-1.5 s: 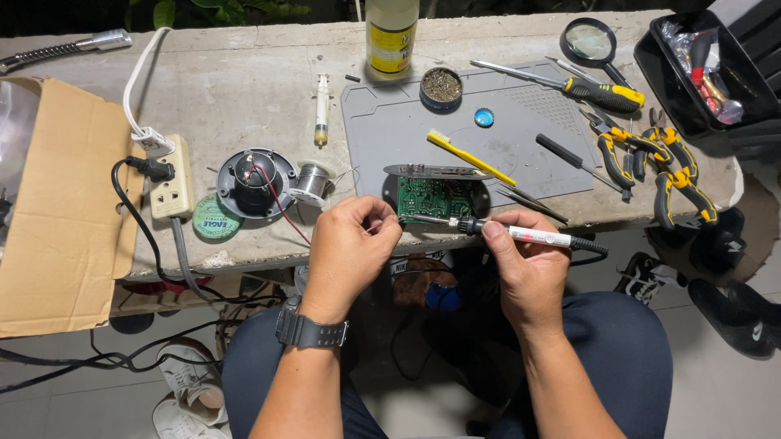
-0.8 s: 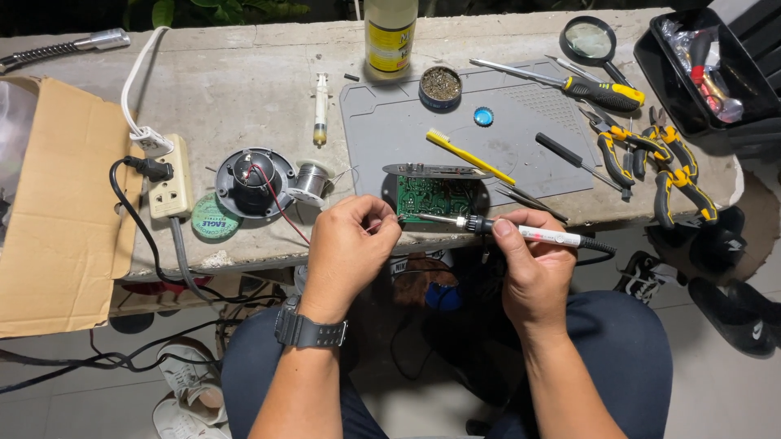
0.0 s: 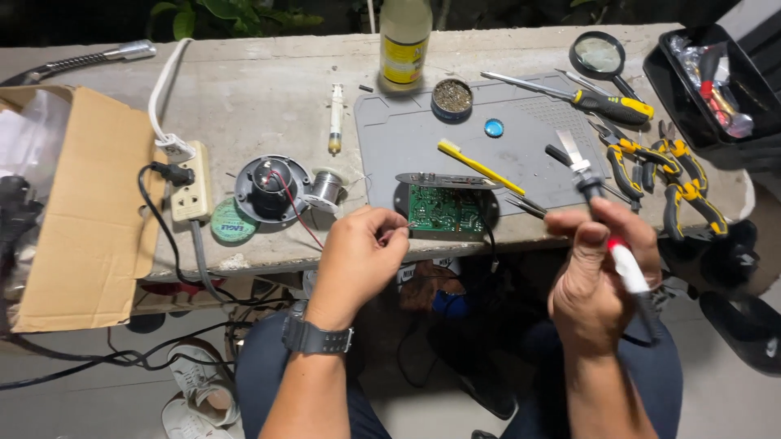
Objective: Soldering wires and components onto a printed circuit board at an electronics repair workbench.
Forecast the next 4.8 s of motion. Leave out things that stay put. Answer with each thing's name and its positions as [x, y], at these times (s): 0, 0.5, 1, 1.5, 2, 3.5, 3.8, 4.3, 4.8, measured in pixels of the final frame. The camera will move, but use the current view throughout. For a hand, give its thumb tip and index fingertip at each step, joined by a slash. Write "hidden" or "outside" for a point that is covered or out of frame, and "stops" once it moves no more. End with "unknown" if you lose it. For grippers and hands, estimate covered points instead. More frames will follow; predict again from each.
soldering iron with white and black handle: [607, 226] [523, 194] [519, 196] [519, 196] [620, 207] [567, 218] [532, 232] [524, 241] [518, 241]
thin red and black lead wire: hidden hidden hidden hidden [403, 231] [388, 242] [395, 235] [394, 230] [393, 227]
left hand: [401, 234]/[409, 230] [400, 231]/[403, 233] [401, 229]/[405, 232] [399, 224]/[403, 231] [396, 224]/[393, 214] [373, 210]/[381, 204] [388, 224]/[405, 218] [398, 227]/[397, 207] [403, 226]/[404, 213]
right hand: [593, 224]/[600, 204] [491, 190]/[493, 182] [494, 190]/[490, 185] [493, 189]/[490, 186] [611, 213]/[612, 184] [568, 221]/[551, 197] [531, 226]/[518, 215] [520, 229]/[511, 223] [509, 230]/[505, 226]

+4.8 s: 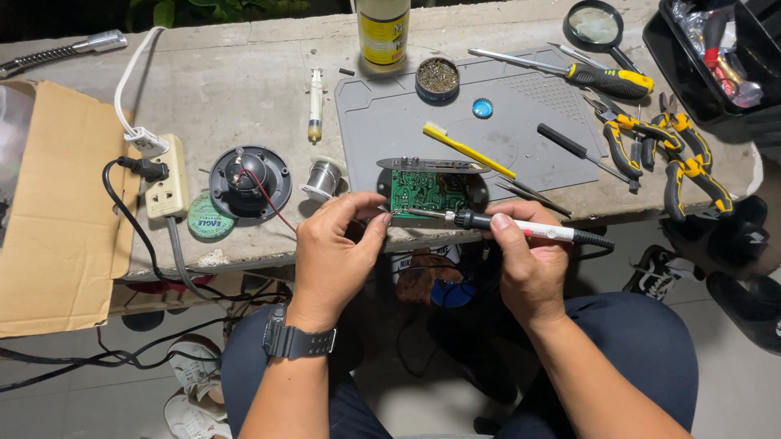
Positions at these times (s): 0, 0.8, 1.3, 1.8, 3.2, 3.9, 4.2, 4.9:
left hand: [385, 214]/[384, 200] [383, 212]/[384, 198] [385, 213]/[385, 200] [385, 213]/[385, 200] [365, 221]/[365, 204] [379, 219]/[376, 221] [377, 220]/[375, 225] [377, 221]/[374, 227]

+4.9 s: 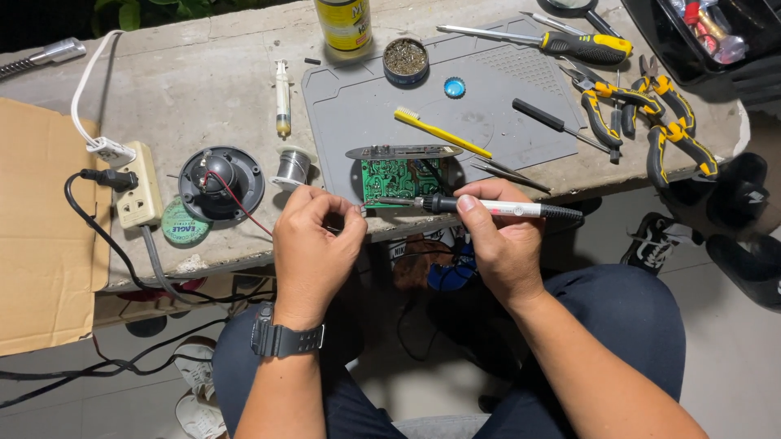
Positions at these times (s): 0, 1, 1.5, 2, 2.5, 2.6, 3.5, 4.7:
soldering iron with white and black handle: [476, 206] [479, 206] [487, 202] [494, 201] [574, 170] [559, 172] [481, 204] [483, 204]
right hand: [461, 197]/[456, 194] [464, 197]/[460, 194] [475, 193]/[470, 190] [481, 189]/[474, 186] [571, 159]/[558, 158] [558, 163]/[542, 161] [465, 199]/[463, 193] [468, 198]/[464, 196]

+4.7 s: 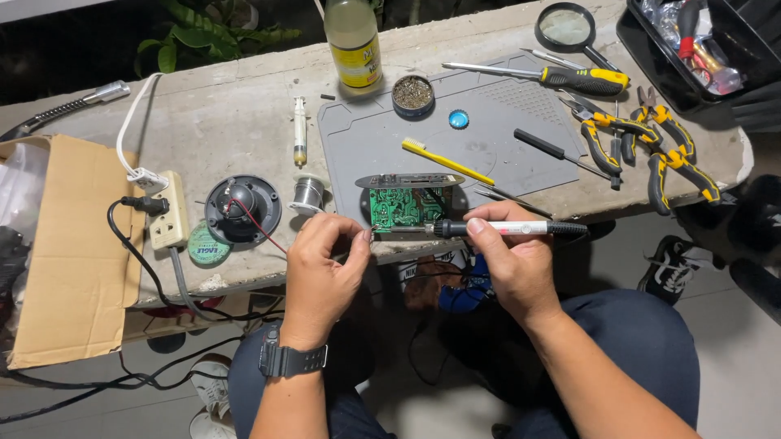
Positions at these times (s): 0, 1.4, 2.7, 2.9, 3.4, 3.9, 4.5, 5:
soldering iron with white and black handle: [484, 228] [479, 230] [481, 228] [479, 228] [478, 228] [498, 219] [517, 205] [552, 166]
thin red and black lead wire: [365, 234] [365, 233] [366, 233] [367, 232] [366, 232] [368, 237] [353, 249] [353, 249]
spool of silver solder wire: [309, 194] [309, 194] [309, 194] [309, 194] [309, 194] [309, 194] [292, 189] [288, 190]
left hand: [366, 231]/[363, 238] [366, 230]/[364, 239] [368, 230]/[363, 238] [367, 228]/[364, 236] [366, 227]/[362, 237] [358, 225]/[357, 236] [293, 213]/[294, 206] [271, 226]/[277, 206]
right hand: [469, 222]/[466, 220] [463, 221]/[462, 217] [468, 220]/[466, 218] [465, 220]/[462, 217] [465, 218]/[462, 215] [487, 207]/[481, 207] [513, 195]/[515, 194] [586, 173]/[566, 165]

